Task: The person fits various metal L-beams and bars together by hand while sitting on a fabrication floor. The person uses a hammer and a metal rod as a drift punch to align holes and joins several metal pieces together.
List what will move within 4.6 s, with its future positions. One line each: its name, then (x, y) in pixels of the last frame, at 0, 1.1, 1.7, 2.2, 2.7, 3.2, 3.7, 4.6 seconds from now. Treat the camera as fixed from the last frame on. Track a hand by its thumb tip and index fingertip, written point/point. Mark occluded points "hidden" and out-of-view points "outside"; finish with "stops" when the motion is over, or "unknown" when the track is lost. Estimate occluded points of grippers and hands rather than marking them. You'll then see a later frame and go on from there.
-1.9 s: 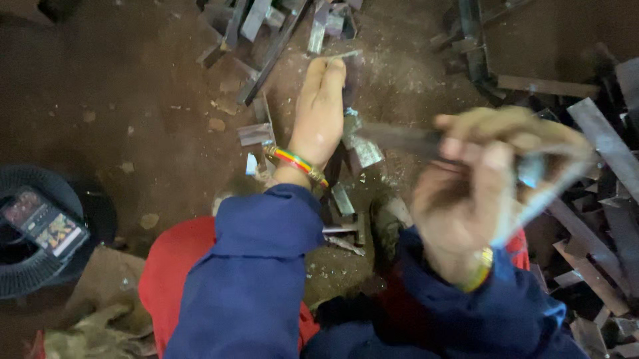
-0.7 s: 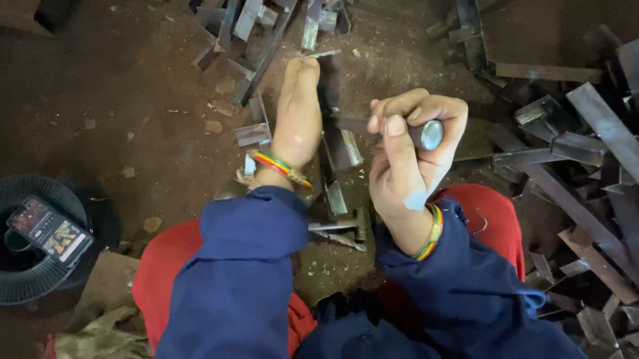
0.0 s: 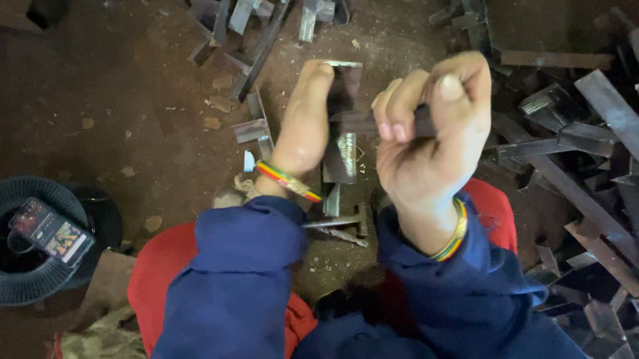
steel angle bar with welded tabs: (341, 135) (356, 142) (340, 135) (353, 139) (344, 137) (347, 143) (343, 130) (341, 134)
flat steel chisel: (389, 122) (412, 104) (466, 106) (436, 107) (395, 102) (403, 96) (471, 71) (413, 92)
left hand: (322, 69)/(342, 76) (346, 82)/(367, 87) (323, 72)/(342, 73) (339, 76)/(356, 87) (325, 76)/(344, 84) (333, 78)/(351, 83) (325, 77)/(338, 86) (319, 79)/(332, 83)
right hand: (476, 75)/(446, 98) (523, 58)/(465, 77) (512, 60)/(458, 94) (547, 66)/(480, 96) (486, 47)/(437, 79) (512, 4)/(462, 51) (557, 8)/(483, 54) (489, 45)/(434, 84)

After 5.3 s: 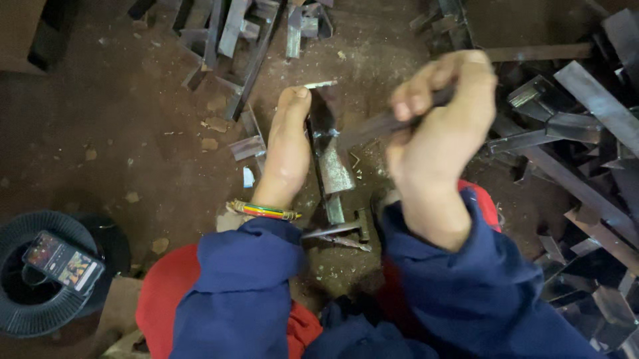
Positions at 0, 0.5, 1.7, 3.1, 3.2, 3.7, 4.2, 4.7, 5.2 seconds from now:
steel angle bar with welded tabs: (326, 148) (293, 136) (294, 150) (296, 145) (290, 143) (286, 137) (283, 134) (285, 134) (295, 133)
flat steel chisel: (394, 120) (383, 131) (351, 146) (445, 73) (449, 76) (343, 168) (319, 171) (318, 170) (326, 169)
left hand: (300, 98)/(311, 104) (251, 88)/(266, 77) (264, 85)/(279, 80) (309, 92)/(273, 53) (294, 83)/(249, 62) (255, 77)/(223, 92) (254, 86)/(223, 104) (265, 91)/(233, 108) (281, 94)/(244, 109)
right hand: (481, 54)/(446, 83) (474, 83)/(444, 107) (365, 165)/(369, 136) (481, 90)/(465, 79) (480, 92)/(467, 81) (368, 197)/(367, 179) (329, 210)/(336, 182) (327, 207)/(338, 200) (341, 203)/(348, 188)

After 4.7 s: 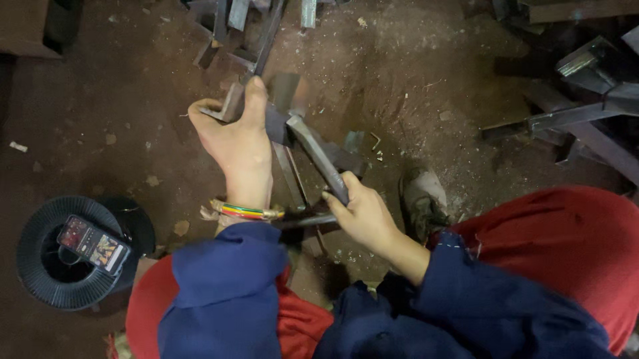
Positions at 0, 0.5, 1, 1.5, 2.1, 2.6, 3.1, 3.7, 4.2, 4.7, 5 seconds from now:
steel angle bar with welded tabs: (280, 128) (289, 127) (289, 128) (297, 130) (297, 130) (295, 126) (309, 130) (295, 131) (292, 134) (276, 132) (267, 130)
flat steel chisel: (321, 162) (331, 160) (333, 156) (337, 159) (339, 155) (334, 162) (343, 145) (324, 172) (326, 200) (342, 182) (340, 183)
left hand: (256, 84)/(226, 103) (272, 86)/(236, 104) (275, 83)/(240, 101) (283, 82)/(249, 101) (284, 84)/(249, 95) (282, 80)/(246, 92) (296, 88)/(259, 98) (269, 84)/(238, 96) (251, 83)/(223, 96) (226, 88)/(203, 101) (207, 91)/(179, 96)
right hand: (330, 200)/(342, 193) (346, 195)/(354, 179) (347, 188)/(357, 175) (350, 188)/(360, 179) (349, 184)/(360, 179) (346, 201)/(354, 188) (338, 182)/(353, 182) (324, 201)/(339, 207) (322, 216)/(328, 227) (333, 196)/(337, 207) (336, 197)/(342, 208)

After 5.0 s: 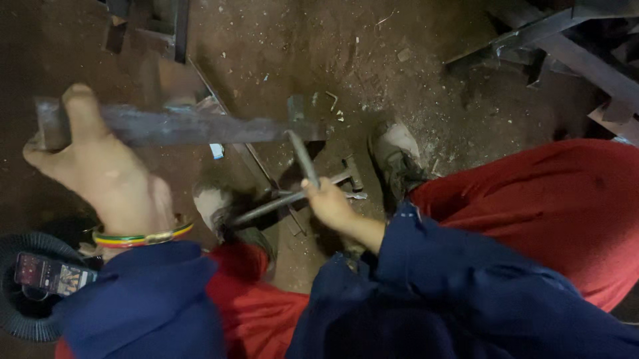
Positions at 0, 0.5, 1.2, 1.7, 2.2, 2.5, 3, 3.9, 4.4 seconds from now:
steel angle bar with welded tabs: (190, 126) (183, 143) (180, 126) (190, 119) (190, 124) (195, 121) (200, 117) (209, 127) (327, 123)
flat steel chisel: (305, 163) (314, 127) (310, 124) (321, 102) (322, 112) (317, 121) (320, 120) (427, 95) (434, 164)
left hand: (77, 91)/(43, 104) (59, 141)/(65, 143) (89, 103)/(25, 105) (111, 100)/(51, 100) (118, 100)/(57, 104) (124, 98)/(38, 112) (139, 101)/(49, 119) (119, 85)/(98, 103) (309, 42)/(274, 69)
right hand: (302, 180)/(312, 189) (316, 144)/(327, 158) (315, 140)/(325, 149) (330, 120)/(335, 102) (332, 128)/(332, 108) (327, 130)/(321, 116) (332, 132)/(326, 113) (437, 110)/(440, 72) (423, 176)/(439, 157)

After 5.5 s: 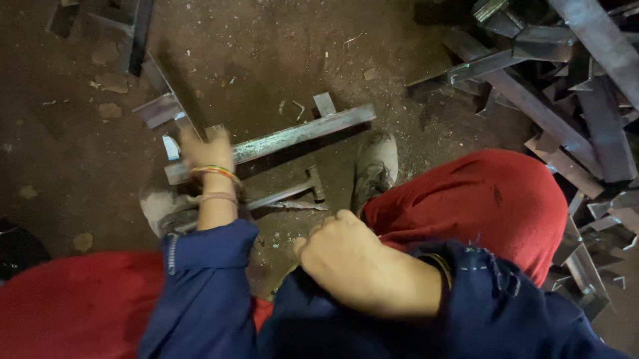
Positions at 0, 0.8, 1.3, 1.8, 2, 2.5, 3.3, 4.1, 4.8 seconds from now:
steel angle bar with welded tabs: (272, 144) (264, 173) stops
flat steel chisel: hidden (316, 184) (270, 180) (309, 227) (304, 224) (321, 229) (300, 193) stops
hammer with steel pipe handle: (275, 196) (275, 196) (275, 196) (251, 213) (241, 209) (241, 207) (306, 149) (333, 225) (288, 245)
worn steel drift punch: (300, 205) (300, 205) (300, 205) (300, 205) hidden hidden hidden (267, 190) (256, 221)
left hand: (221, 132)/(189, 126) (262, 256)/(240, 215) (281, 203)/(269, 203) (297, 240)/(286, 237) (297, 240)/(289, 237) (303, 239)/(300, 237) (316, 203)/(306, 197) (293, 214)/(281, 203) (282, 248)/(274, 232)
right hand: (319, 261)/(316, 250) (301, 221)/(310, 211) (292, 202)/(299, 184) (287, 202)/(295, 188) (274, 204)/(274, 193) (274, 208)/(273, 196) (295, 180)/(303, 158) (313, 251)/(319, 239) (315, 280)/(314, 265)

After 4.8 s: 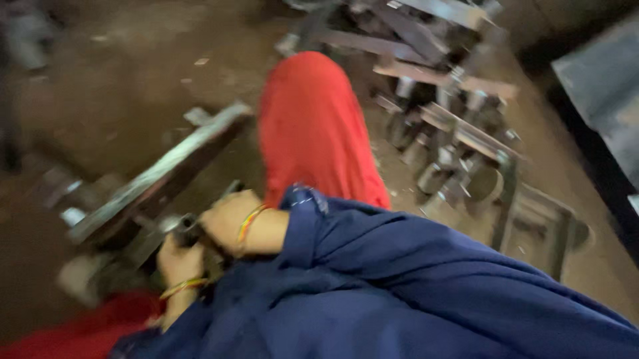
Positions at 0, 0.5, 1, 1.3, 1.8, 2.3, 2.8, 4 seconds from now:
hammer with steel pipe handle: (198, 227) (171, 260) (180, 258) (185, 256) (196, 253) (182, 233) (193, 211) (195, 230)
worn steel drift punch: (172, 227) (136, 258) (129, 253) (125, 251) (178, 245) (187, 210) (201, 191) (186, 218)
left hand: (202, 236)/(188, 227) (218, 232)/(208, 221) (220, 227)/(209, 216) (224, 227)/(211, 216) (216, 229)/(200, 217) (204, 224)/(186, 212) (219, 209)/(201, 199) (204, 221)/(193, 218)
right hand: (220, 237)/(217, 227) (362, 144)/(362, 137) (379, 221)/(383, 220) (410, 190)/(415, 192) (389, 162)/(396, 166) (363, 154)/(368, 157) (330, 97)/(328, 92) (191, 219)/(196, 195)

